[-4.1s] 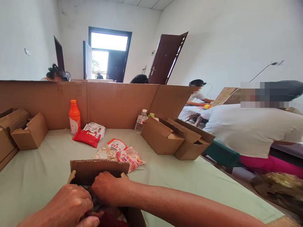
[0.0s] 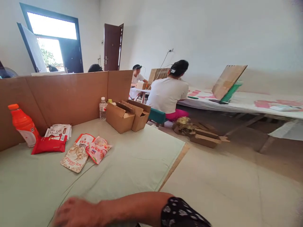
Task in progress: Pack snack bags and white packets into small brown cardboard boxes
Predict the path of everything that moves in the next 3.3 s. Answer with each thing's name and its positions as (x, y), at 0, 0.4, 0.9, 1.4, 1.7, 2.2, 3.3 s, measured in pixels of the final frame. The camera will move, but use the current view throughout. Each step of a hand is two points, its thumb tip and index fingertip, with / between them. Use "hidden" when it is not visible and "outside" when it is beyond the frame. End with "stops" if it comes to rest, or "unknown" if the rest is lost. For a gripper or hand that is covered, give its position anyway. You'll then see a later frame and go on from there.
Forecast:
small brown cardboard box with torn flaps: (119, 118) (121, 116) (148, 144) outside outside outside (73, 226)
right hand: outside (119, 110)/(124, 105) (163, 124)/(158, 128) (111, 218)/(102, 225) outside outside (120, 221)/outside

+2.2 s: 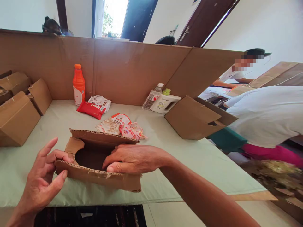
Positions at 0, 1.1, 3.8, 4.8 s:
small brown cardboard box with torn flaps: (100, 161) (105, 161) (81, 133) (81, 133)
red and beige Three Squirrels snack bag: (113, 124) (113, 124) (148, 159) (139, 171)
left hand: (65, 166)/(57, 139) (98, 149)/(97, 150) (120, 183)/(116, 161) (125, 150)/(129, 151)
right hand: (104, 169)/(104, 176) (147, 180)/(139, 183) (168, 147)/(162, 145) (156, 154)/(155, 155)

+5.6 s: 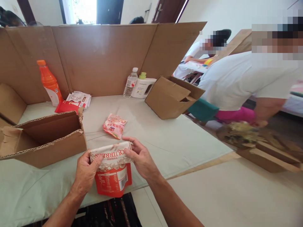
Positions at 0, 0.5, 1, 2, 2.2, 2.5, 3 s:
small brown cardboard box with torn flaps: (47, 140) (47, 140) (47, 140) (48, 144) (48, 144) (47, 145) (51, 147)
red and beige Three Squirrels snack bag: (112, 169) (113, 174) (66, 77) (60, 149) (64, 147) stops
pink snack bag: (115, 125) (115, 125) (115, 125) (115, 125) (115, 125) (115, 125) (115, 119)
left hand: (105, 156)/(102, 157) (97, 168)/(94, 168) (21, 166)/(27, 158) unknown
right hand: (123, 152)/(120, 143) (114, 172)/(108, 167) (29, 115)/(33, 103) (55, 145)/(51, 144) (108, 115)/(100, 113) (113, 127)/(103, 124) (117, 115)/(122, 118)

